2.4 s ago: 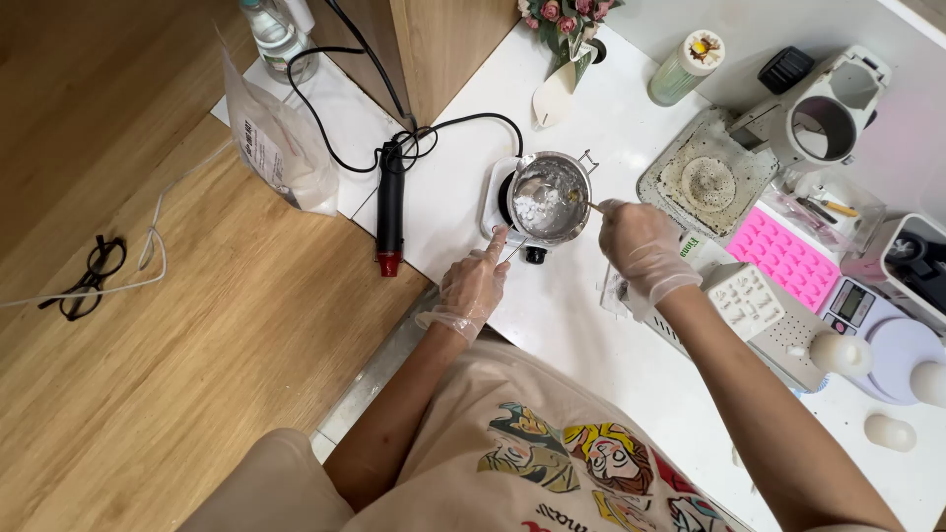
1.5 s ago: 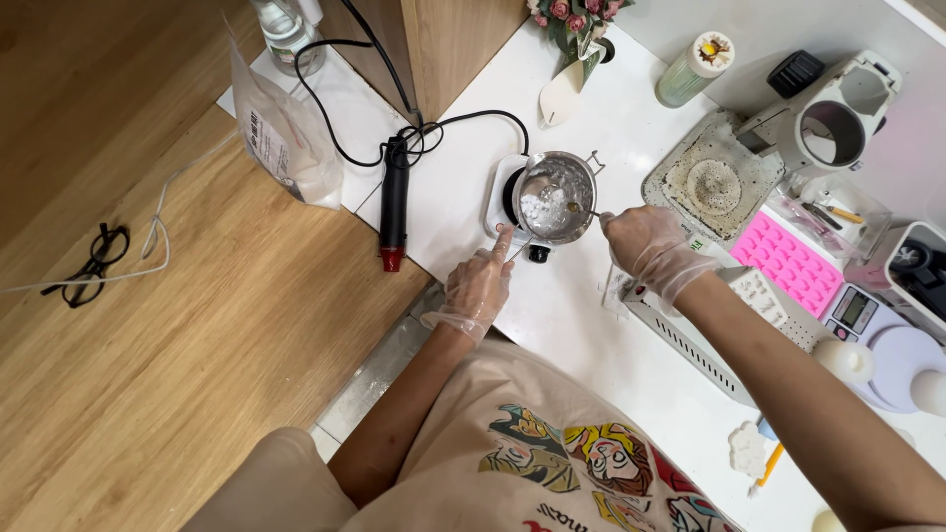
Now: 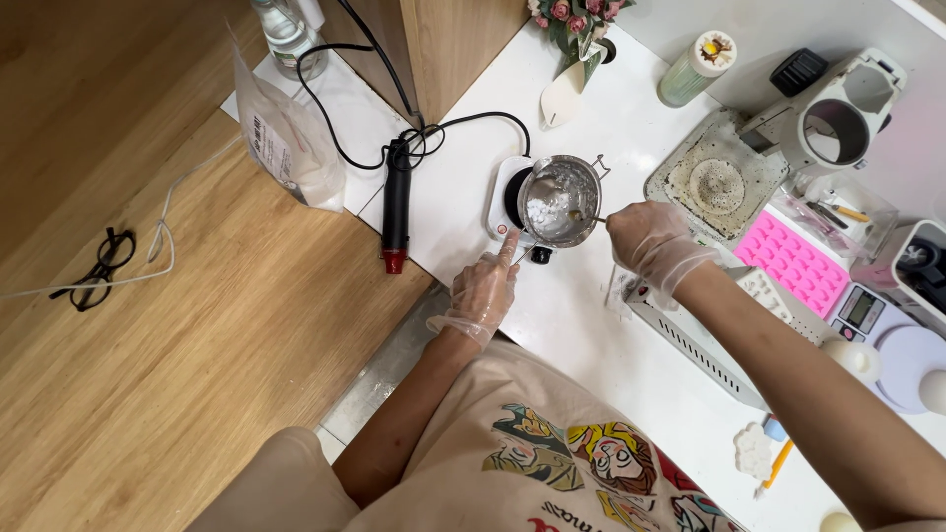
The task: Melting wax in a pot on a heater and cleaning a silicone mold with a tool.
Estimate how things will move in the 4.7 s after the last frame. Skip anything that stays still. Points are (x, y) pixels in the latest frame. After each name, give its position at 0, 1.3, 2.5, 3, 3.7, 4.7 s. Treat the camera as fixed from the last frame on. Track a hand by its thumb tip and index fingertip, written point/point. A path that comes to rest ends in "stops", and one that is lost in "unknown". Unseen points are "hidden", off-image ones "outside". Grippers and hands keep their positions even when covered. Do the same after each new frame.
steel melting pot with wire handle: (559, 201) (562, 199) (588, 205) (596, 206) (606, 216) (610, 220)
small gold stirring spoon: (591, 219) (575, 242) (581, 227) (583, 228) (566, 236) (589, 228)
left hand: (511, 276)/(512, 231) (518, 270)/(516, 226) (521, 271)/(497, 229) (494, 268)/(467, 224) (504, 280)/(496, 235) (500, 278)/(481, 236)
right hand: (628, 233)/(636, 244) (597, 253)/(590, 251) (592, 233)/(592, 233) (598, 239)/(597, 237) (585, 250)/(585, 251) (594, 235)/(595, 250)

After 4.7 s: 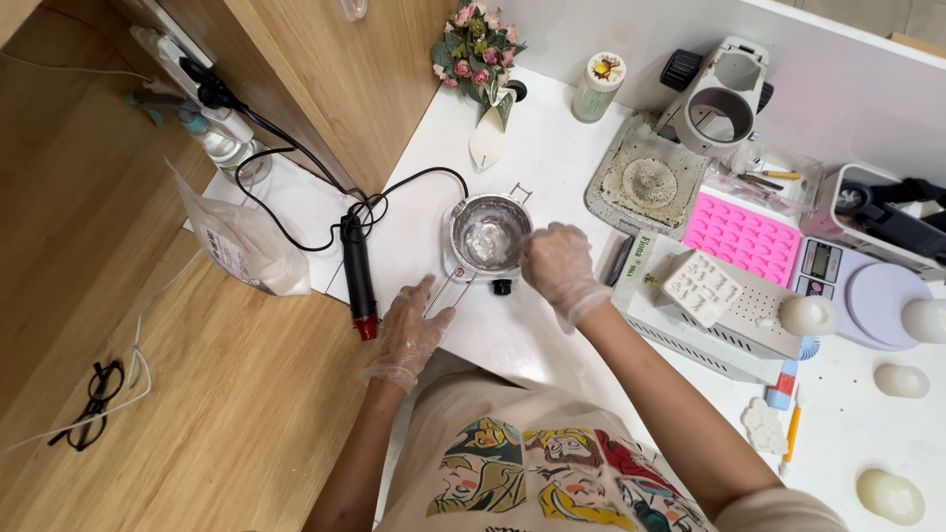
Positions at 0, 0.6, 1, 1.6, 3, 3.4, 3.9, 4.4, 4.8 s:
small gold stirring spoon: (520, 245) (505, 245) (513, 253) (501, 235) (513, 262) (503, 240) (516, 254) stops
left hand: (453, 312)/(428, 278) (457, 312)/(432, 277) (452, 313)/(432, 280) (450, 305)/(439, 274) (443, 304)/(433, 273) (446, 301)/(429, 268) (451, 291)/(417, 252) (457, 298)/(437, 254) (468, 293)/(451, 252)
right hand: (527, 250)/(532, 263) (516, 249)/(527, 258) (530, 257)/(527, 257) (527, 255)/(532, 266) (538, 275)/(543, 284) (535, 261)/(516, 243) (547, 359)/(523, 319) (616, 334)/(602, 308) (674, 455)/(628, 389)

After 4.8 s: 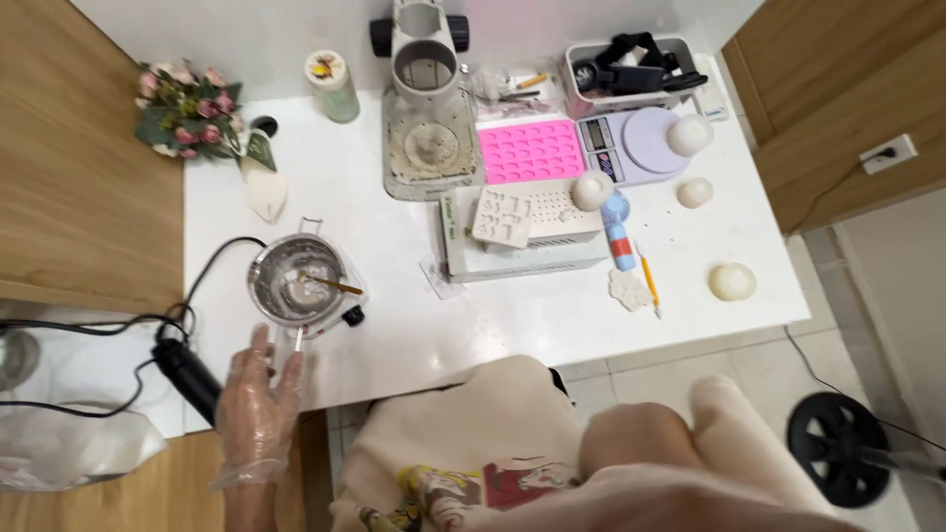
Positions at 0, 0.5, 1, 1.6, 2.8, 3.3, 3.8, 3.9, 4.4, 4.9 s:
small gold stirring spoon: (331, 284) (331, 284) (316, 292) (318, 300) (333, 267) (313, 289) (321, 249) (310, 268) (332, 276) (314, 267)
left hand: (299, 355)/(259, 329) (303, 359)/(260, 338) (301, 381)/(261, 354) (314, 374)/(262, 354) (309, 375)/(276, 354) stops
right hand: (480, 402)/(430, 367) (508, 452)/(410, 440) (361, 310)/(339, 290) (345, 291)/(337, 289) (337, 256)/(340, 259) (331, 267)/(330, 265) (339, 244)/(335, 244) (333, 256)/(326, 258) (345, 258)/(340, 260) (336, 258)/(326, 261)

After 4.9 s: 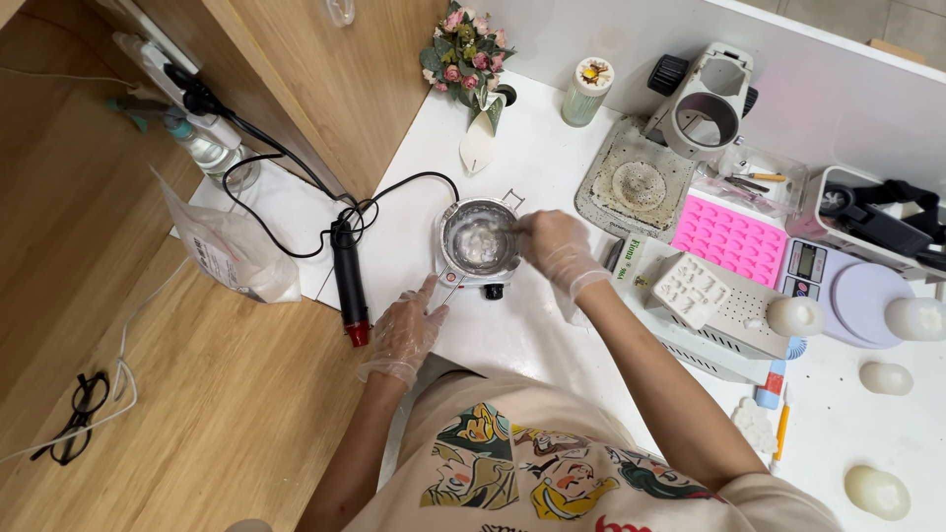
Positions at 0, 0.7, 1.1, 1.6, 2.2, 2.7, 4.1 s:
small gold stirring spoon: (506, 231) (505, 232) (502, 252) (507, 226) (518, 230) (495, 239) (487, 236)
left hand: (446, 310)/(431, 276) (444, 309)/(429, 277) (429, 301)/(400, 273) (330, 368)/(297, 354) (332, 366)/(298, 353) (331, 364)/(297, 349) (326, 361)/(291, 348)

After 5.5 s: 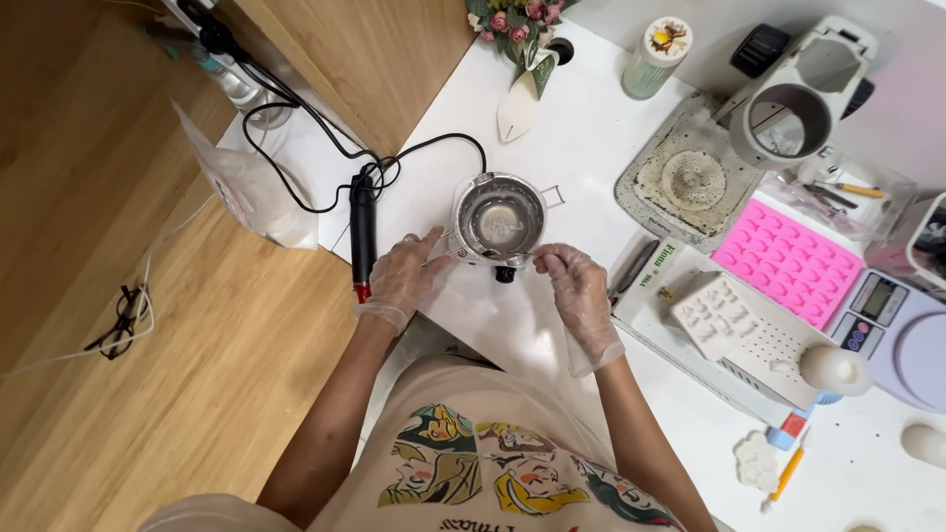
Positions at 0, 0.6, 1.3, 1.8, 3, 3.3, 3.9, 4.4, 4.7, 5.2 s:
steel melting pot with wire handle: (500, 217) (499, 222) (503, 218) (504, 215) (506, 214) (514, 218) (518, 219) (527, 219) stops
small gold stirring spoon: (517, 257) (509, 260) (502, 251) (501, 245) (536, 238) (531, 250) (530, 230) (525, 218) (517, 231) (504, 243)
left hand: (448, 259)/(436, 229) (447, 255)/(442, 224) (448, 250)/(445, 218) (447, 249)/(446, 216) (465, 265)/(442, 261) (476, 282)/(467, 289) (481, 281)/(487, 290) stops
right hand: (545, 257)/(534, 253) (533, 271)/(527, 261) (530, 274)/(522, 263) (521, 264)/(515, 254) (552, 248)/(549, 234) (548, 245)/(544, 232) (554, 224)/(554, 221) (542, 232)/(549, 226) (551, 245)/(549, 239) (530, 249)/(529, 243)

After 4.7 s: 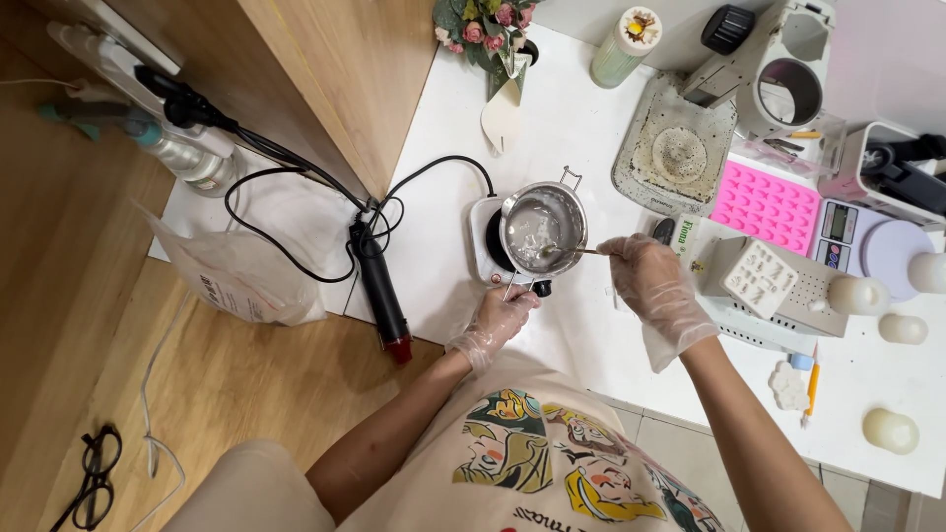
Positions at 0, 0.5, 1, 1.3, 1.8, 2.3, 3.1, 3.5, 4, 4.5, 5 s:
small gold stirring spoon: (573, 250) (568, 264) (561, 268) (566, 266) (560, 261) (563, 264) (571, 261) (582, 250) (579, 247) (586, 236) (587, 236)
right hand: (615, 257)/(608, 251) (599, 265)/(594, 260) (595, 271)/(591, 269) (608, 271)/(593, 260) (588, 263)/(599, 268) (593, 260)/(597, 259) (602, 263)/(600, 258) (608, 255)/(606, 247) (607, 251)/(604, 245) (617, 247)/(616, 241) (618, 239)/(628, 239)

